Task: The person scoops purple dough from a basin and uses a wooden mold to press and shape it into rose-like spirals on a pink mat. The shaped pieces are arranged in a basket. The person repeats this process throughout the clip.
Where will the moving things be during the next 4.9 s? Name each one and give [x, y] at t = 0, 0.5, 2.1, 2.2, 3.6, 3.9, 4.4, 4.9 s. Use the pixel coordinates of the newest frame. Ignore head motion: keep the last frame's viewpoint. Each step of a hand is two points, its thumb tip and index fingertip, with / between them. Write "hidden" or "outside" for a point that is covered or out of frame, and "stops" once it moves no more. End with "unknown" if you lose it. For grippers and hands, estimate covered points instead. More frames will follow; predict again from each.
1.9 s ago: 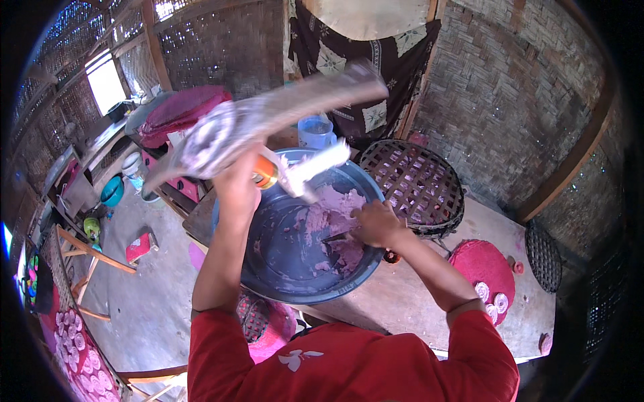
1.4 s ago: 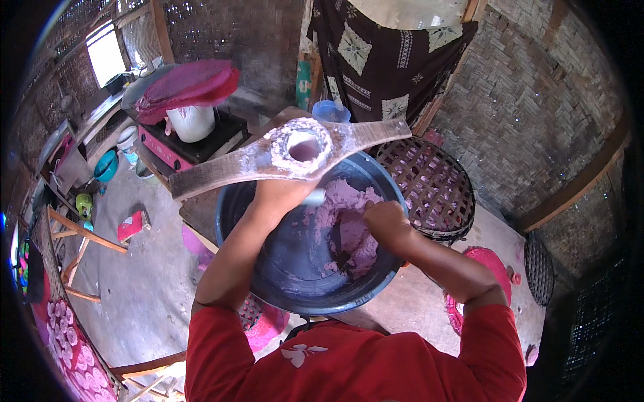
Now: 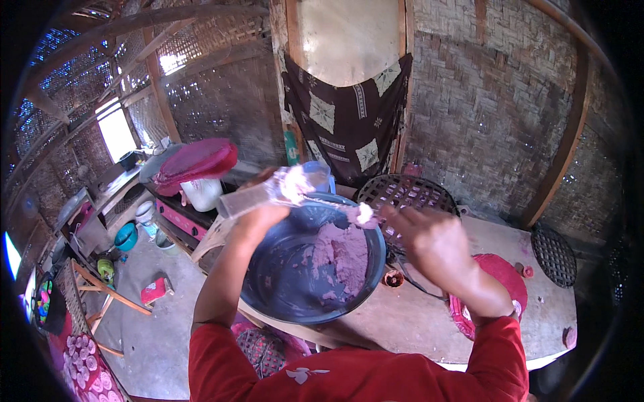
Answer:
wooden dough mold with metal barrel: [284, 188] [267, 173] [438, 297] [447, 304] [570, 306] [557, 306] [535, 312] [490, 320]
wooden plunger with white piston: [216, 236] [222, 231] [498, 269] [495, 277] [587, 316] [579, 314] [557, 298] [504, 307]
dough spatula: [362, 214] [320, 217] [373, 237] stops
round pink mat: [493, 291] [493, 291] [493, 291] [493, 291] [479, 305] [484, 315] [502, 302] [502, 302]
left hand: [296, 192]/[292, 179] [286, 172]/[281, 161] [450, 307]/[448, 286] [459, 310]/[457, 291] [467, 349]/[474, 346] [449, 297]/[452, 296] [559, 238]/[564, 228] [460, 258]/[479, 264]
right hand: [406, 231]/[384, 206] [344, 229]/[335, 205] [495, 312]/[505, 258] [496, 322]/[507, 265] [571, 341]/[557, 312] [569, 340]/[552, 312] [557, 333]/[517, 333] [520, 312]/[498, 333]

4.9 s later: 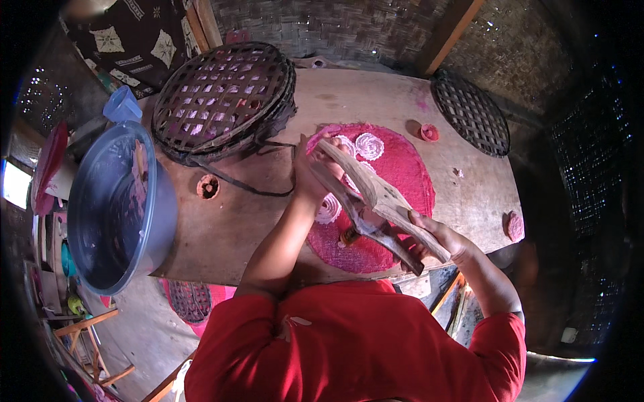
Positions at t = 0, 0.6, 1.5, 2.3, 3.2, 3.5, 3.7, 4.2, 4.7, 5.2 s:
wooden dough mold with metal barrel: [364, 221] [372, 223] [361, 239] [367, 241] [380, 191] [382, 190] [378, 203] [362, 199] [377, 210] [364, 204]
wooden plunger with white piston: [384, 199] [394, 202] [374, 217] [369, 208] [395, 173] [394, 166] [388, 180] [374, 179] [369, 177] [380, 185]
left hand: [295, 132]/[327, 134] [277, 121]/[311, 126] [286, 150]/[294, 157] [273, 129]/[273, 133] [302, 104]/[323, 110] [302, 97]/[321, 105] [298, 102]/[314, 111] [293, 105]/[300, 118] [290, 102]/[293, 116] [295, 89]/[315, 110]
right hand: [413, 211]/[388, 235] [429, 215]/[410, 248] [423, 220]/[395, 243] [351, 248]/[354, 225] [426, 180]/[412, 218] [428, 180]/[421, 220] [427, 190]/[422, 231] [417, 175]/[387, 206] [367, 204]/[358, 195] [425, 195]/[393, 222]

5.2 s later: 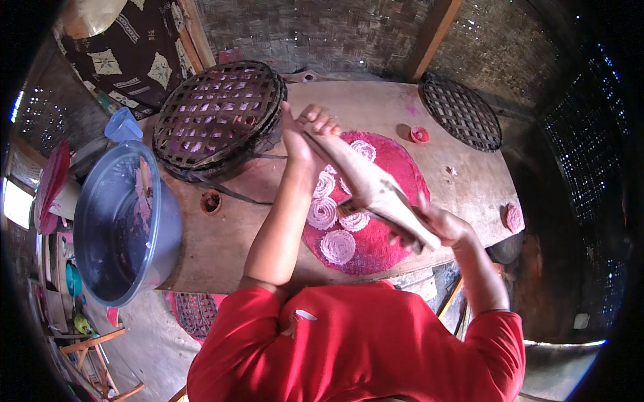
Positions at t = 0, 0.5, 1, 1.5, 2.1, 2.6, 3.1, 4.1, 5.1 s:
wooden dough mold with metal barrel: [358, 207] [391, 236] [382, 240] [395, 244] [380, 246] [313, 259] [236, 264] [29, 237] [71, 205]
wooden plunger with white piston: [372, 187] [403, 215] [398, 221] [404, 222] [388, 219] [304, 222] [210, 275] [68, 177] hidden
dough spatula: [146, 176] [146, 176] [146, 176] [146, 176] [146, 176] [146, 176] [146, 176] [146, 176] [151, 226]
left hand: [286, 103]/[305, 121] [324, 141]/[337, 156] [315, 137]/[330, 154] [336, 151]/[339, 166] [286, 123]/[294, 150] [325, 274]/[330, 243] [241, 266]/[243, 256] [29, 221]/[28, 213] [80, 203]/[63, 189]
right hand: [417, 193]/[388, 222] [432, 219]/[430, 258] [427, 232]/[423, 263] [435, 230]/[407, 244] [382, 233]/[377, 215] [372, 262]/[363, 257] [164, 210]/[151, 178] [114, 138]/[120, 144] [166, 214]/[170, 213]

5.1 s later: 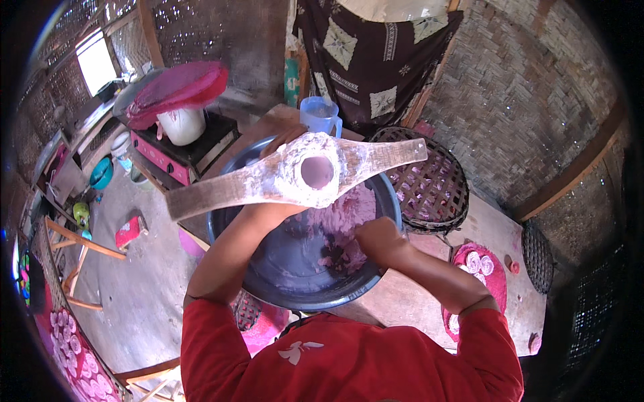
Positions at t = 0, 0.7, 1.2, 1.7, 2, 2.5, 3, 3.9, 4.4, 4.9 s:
wooden dough mold with metal barrel: [314, 171] [343, 175] [301, 120] [318, 149] [298, 131] [290, 147] [287, 138] [304, 113] [147, 108] [327, 210]
wooden plunger with white piston: hidden [238, 161] [211, 184] [214, 179] [208, 184] [192, 184] [204, 194] [211, 179] [231, 189] [476, 268]
dough spatula: [348, 242] [416, 176] [431, 159] [406, 195] [415, 175] [418, 178] [408, 191] [353, 173] [354, 197] [433, 223]
left hand: [329, 180]/[320, 148] [346, 169]/[339, 149] [320, 122]/[321, 102] [334, 149]/[330, 130] [326, 140]/[316, 125] [310, 147]/[301, 133] [316, 147]/[309, 137] [305, 114]/[298, 103] [197, 127]/[191, 100] [355, 216]/[349, 188]
right hand: [365, 240]/[364, 240] [437, 182]/[435, 167] [466, 207]/[461, 175] [441, 219]/[430, 189] [447, 206]/[445, 175] [454, 216]/[449, 183] [444, 215]/[434, 186] [364, 199]/[354, 177] [355, 202]/[349, 186] [498, 257]/[455, 232]

